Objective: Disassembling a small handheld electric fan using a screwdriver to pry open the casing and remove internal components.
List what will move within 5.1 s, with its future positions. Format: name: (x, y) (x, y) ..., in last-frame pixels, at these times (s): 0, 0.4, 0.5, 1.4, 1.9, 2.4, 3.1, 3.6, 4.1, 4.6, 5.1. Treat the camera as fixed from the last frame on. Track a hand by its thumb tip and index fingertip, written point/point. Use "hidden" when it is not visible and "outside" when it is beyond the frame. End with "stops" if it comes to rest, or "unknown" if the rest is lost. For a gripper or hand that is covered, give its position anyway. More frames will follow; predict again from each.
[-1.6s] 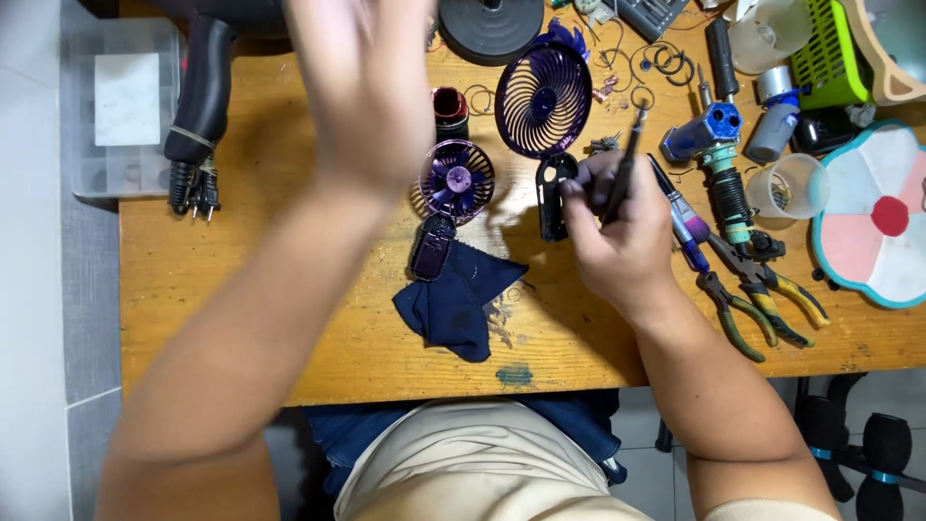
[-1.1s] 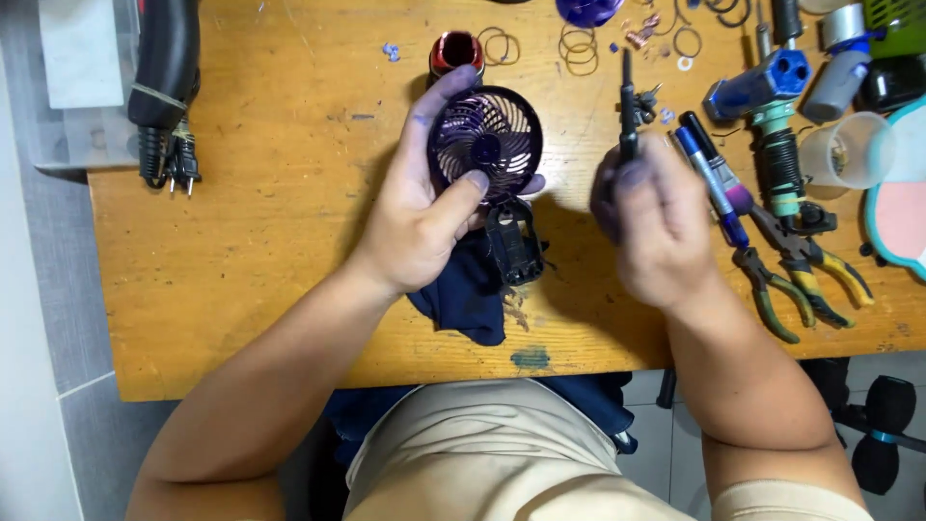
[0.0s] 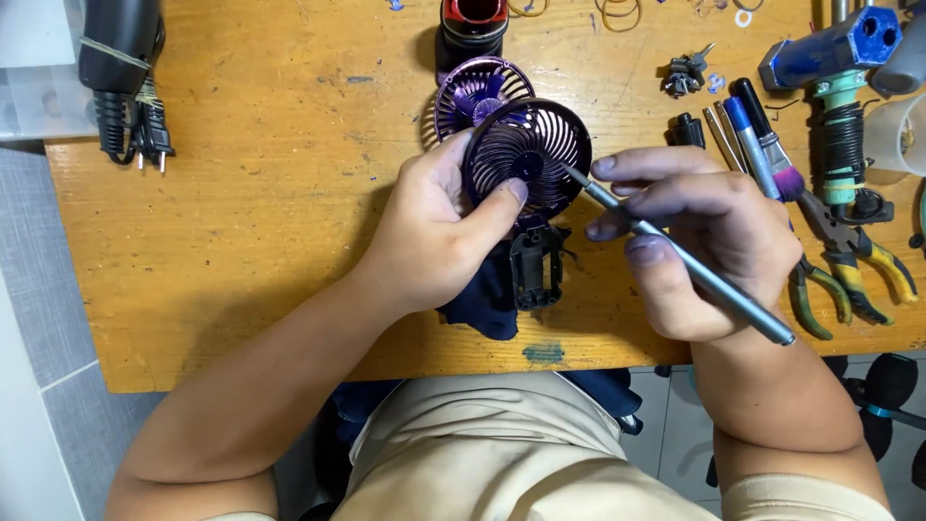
purple fan grille with black handle casing: (530, 181) (532, 190) (552, 216) (538, 246) stops
gray precision screwdriver: (683, 258) (724, 263) (805, 229) (562, 231) (647, 174) (565, 258) (555, 240) (563, 227) (582, 197) (638, 155) (604, 178)
small screwdriver bit: (572, 172) (560, 190) (557, 194) (535, 226) (545, 192) hidden hidden hidden hidden hidden hidden
small screwdriver bit: hidden hidden hidden hidden hidden hidden hidden hidden hidden (621, 138) (585, 165)
left hand: (522, 181)/(531, 166) (529, 191)/(544, 160) (538, 227)/(548, 213) (525, 225)/(546, 201) (534, 197)/(545, 186) (702, 76)/(691, 77) (667, 58)/(654, 57) (620, 50)/(693, 12) (677, 27)/(671, 36) (611, 126)/(622, 132) (574, 159)/(574, 165)
right hand: (642, 237)/(635, 205) (697, 257)/(652, 203) (761, 167)/(733, 139) (568, 249)/(566, 226) (611, 194)/(642, 189) (553, 279)/(578, 248) (548, 264)/(567, 226) (552, 255)/(579, 221) (564, 234)/(593, 201) (646, 178)/(631, 150) (611, 198)/(601, 191)

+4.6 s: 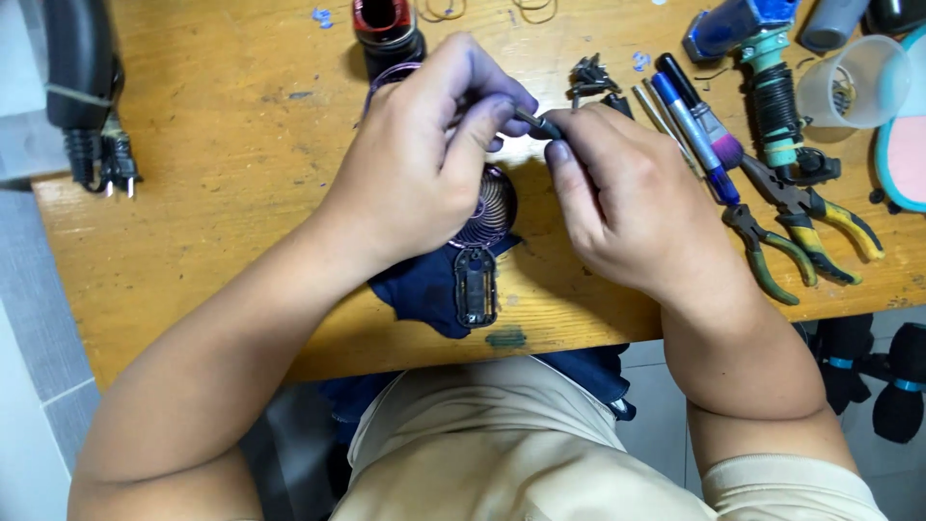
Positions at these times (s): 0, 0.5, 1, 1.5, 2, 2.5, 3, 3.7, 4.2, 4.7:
purple fan grille with black handle casing: (483, 232) (483, 232) (483, 232) (504, 231) (466, 194) (448, 179) stops
gray precision screwdriver: (548, 130) (524, 156) (527, 178) (558, 140) (562, 133) (630, 175) (558, 232) (547, 240) (527, 252) (559, 239)
small screwdriver bit: (522, 114) (496, 144) (513, 124) (534, 103) (557, 78) (485, 181) (456, 169) (449, 174) (449, 176) (464, 174)
left hand: (501, 102)/(513, 107) (476, 138)/(476, 143) (476, 189)/(437, 102) (426, 180)/(415, 124) (448, 199)/(467, 179) (435, 178)/(448, 150) (438, 181)/(445, 144) (438, 182)/(445, 150) (441, 184)/(451, 159) (438, 179)/(441, 147)
right hand: (556, 151)/(544, 126) (531, 174)/(525, 169) (507, 199)/(506, 177) (526, 171)/(525, 142) (574, 119)/(597, 83) (543, 194)/(526, 159) (485, 209)/(491, 192) (480, 216)/(483, 201) (471, 219)/(474, 205) (491, 210)/(493, 192)

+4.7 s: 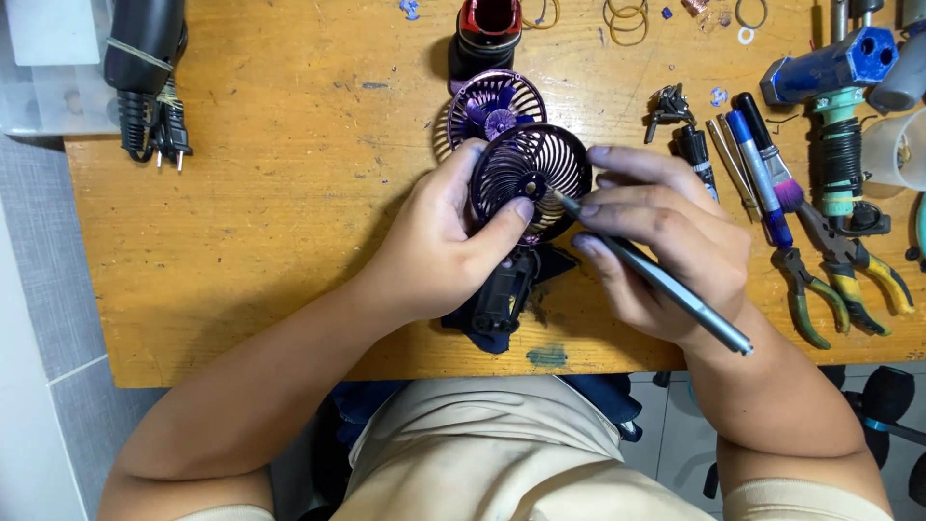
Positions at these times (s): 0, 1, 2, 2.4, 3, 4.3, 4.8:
purple fan grille with black handle casing: (528, 198) (681, 176) (533, 186) (537, 232) (535, 242) (534, 249) (529, 241)
gray precision screwdriver: (655, 275) (886, 206) (716, 240) (674, 260) (666, 268) (630, 306) (619, 290)
small screwdriver bit: (560, 197) (776, 97) (610, 152) (574, 178) (570, 189) hidden hidden
left hand: (528, 198)/(528, 164) (619, 207)/(640, 181) (525, 189)/(547, 151) (530, 219)/(547, 178) (527, 218)/(548, 196) (545, 228)/(544, 217) (538, 218)/(541, 202)
right hand: (585, 237)/(586, 218) (835, 162)/(841, 124) (649, 203)/(657, 180) (603, 224)/(608, 204) (589, 232)/(593, 209) (561, 242)/(565, 237) (558, 226)/(556, 224)

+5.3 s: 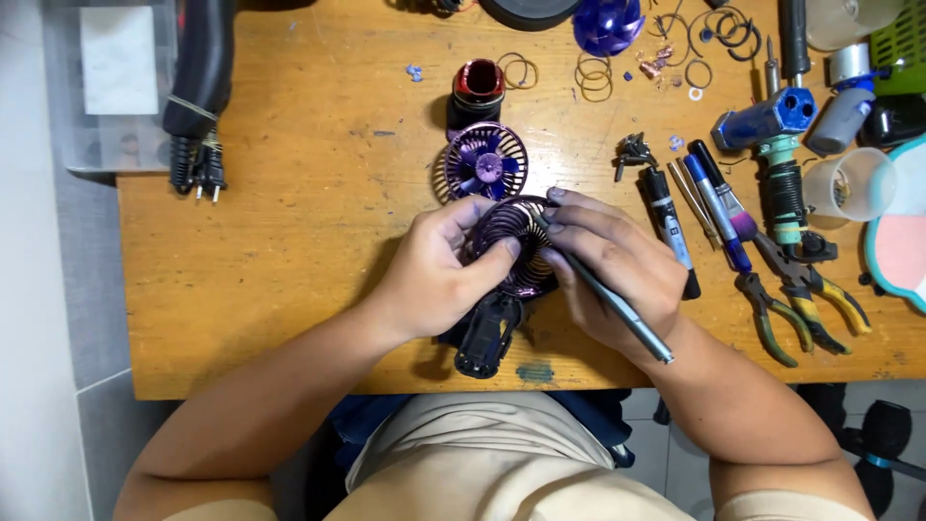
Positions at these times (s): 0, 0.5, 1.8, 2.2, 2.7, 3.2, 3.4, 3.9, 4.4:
purple fan grille with black handle casing: (514, 260) (513, 260) (514, 239) (511, 245) (509, 246) (512, 250) (505, 216) (535, 245) (541, 279)
gray precision screwdriver: (608, 294) (596, 291) (623, 277) (595, 291) (592, 291) (612, 298) (647, 278) (643, 244) (641, 260)
small screwdriver bit: hidden (533, 217) (546, 212) (532, 221) (531, 218) (532, 230) (557, 206) (624, 145) (603, 166)
left hand: (515, 241)/(524, 221) (516, 241)/(522, 225) (506, 233)/(500, 187) (509, 226)/(509, 217) (507, 228)/(505, 224) (508, 229)/(506, 224) (491, 208)/(479, 194) (507, 244)/(506, 219) (513, 275)/(522, 258)
right hand: (544, 247)/(546, 236) (538, 246)/(539, 234) (559, 245)/(561, 229) (537, 248)/(541, 234) (535, 244)/(537, 235) (549, 255)/(550, 243) (595, 238)/(586, 214) (606, 204)/(603, 191) (592, 217)/(589, 205)

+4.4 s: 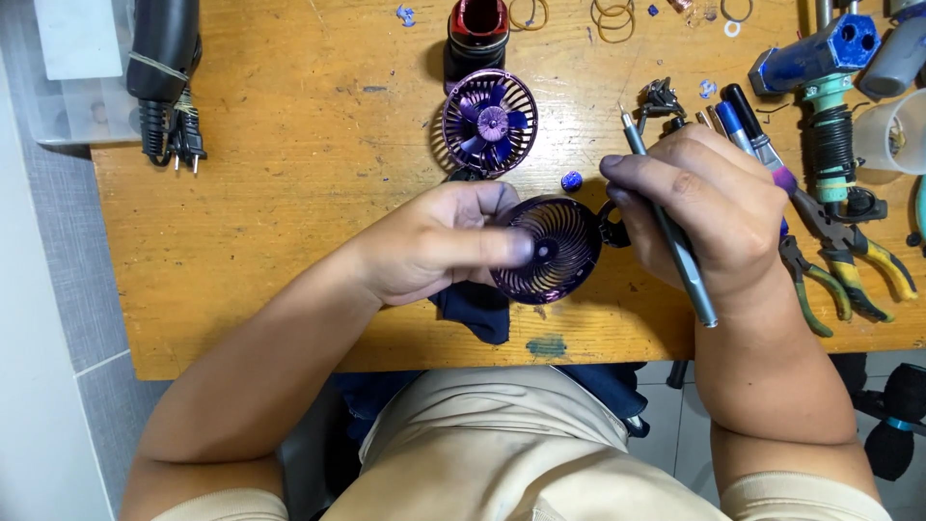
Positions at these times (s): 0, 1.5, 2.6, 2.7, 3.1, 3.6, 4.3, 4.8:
purple fan grille with black handle casing: (553, 249) (526, 192) (519, 195) (519, 195) (524, 204) (508, 196) (506, 205) (503, 204)
gray precision screwdriver: (668, 224) (598, 256) (583, 271) (583, 271) (610, 277) (630, 266) (605, 263) (600, 262)
small screwdriver bit: (625, 116) (526, 177) (522, 188) (522, 185) (534, 195) (552, 180) (535, 175) (529, 177)
left hand: (522, 245)/(531, 226) (522, 211)/(523, 181) (518, 210)/(517, 197) (516, 208)/(513, 195) (528, 219)/(514, 218) (523, 200)/(524, 155) (526, 210)/(531, 190) (524, 207)/(528, 187)
right hand: (612, 176)/(609, 163) (533, 217)/(540, 194) (526, 220)/(534, 207) (526, 219)/(532, 204) (537, 228)/(541, 210) (562, 225)/(567, 203) (543, 214)/(547, 195) (538, 218)/(542, 197)

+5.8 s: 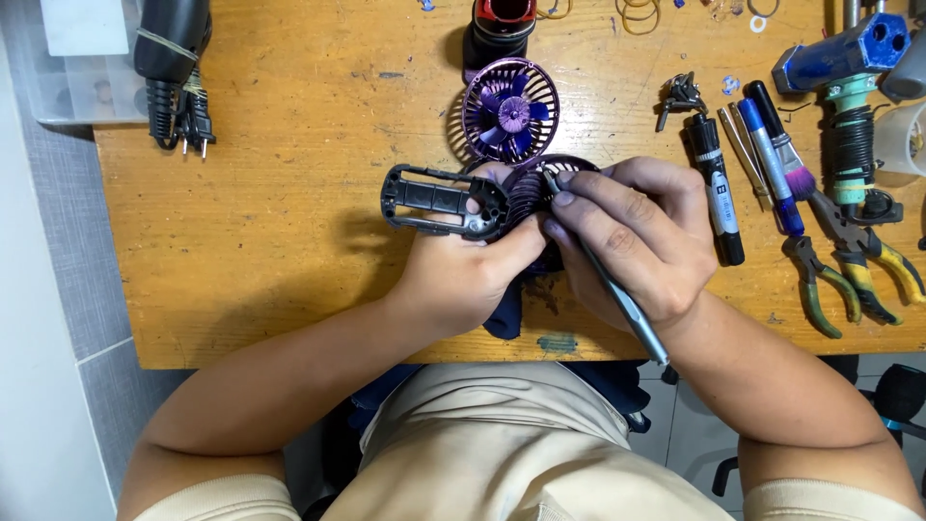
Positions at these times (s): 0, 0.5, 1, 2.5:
purple fan grille with black handle casing: (518, 203) (545, 193) (679, 118) (454, 138)
gray precision screwdriver: (608, 274) (707, 194) (831, 155) (709, 147)
thin dark fan rim ring: hidden hidden (570, 157) (604, 168)
small screwdriver bit: (548, 178) (694, 69) hidden (721, 39)
left hand: (544, 209)/(548, 199) (546, 203)/(526, 165) (567, 207)/(582, 194) (441, 225)/(446, 195)
right hand: (552, 210)/(554, 197) (646, 200)/(649, 157) (780, 103)/(793, 79) (654, 153)/(678, 120)

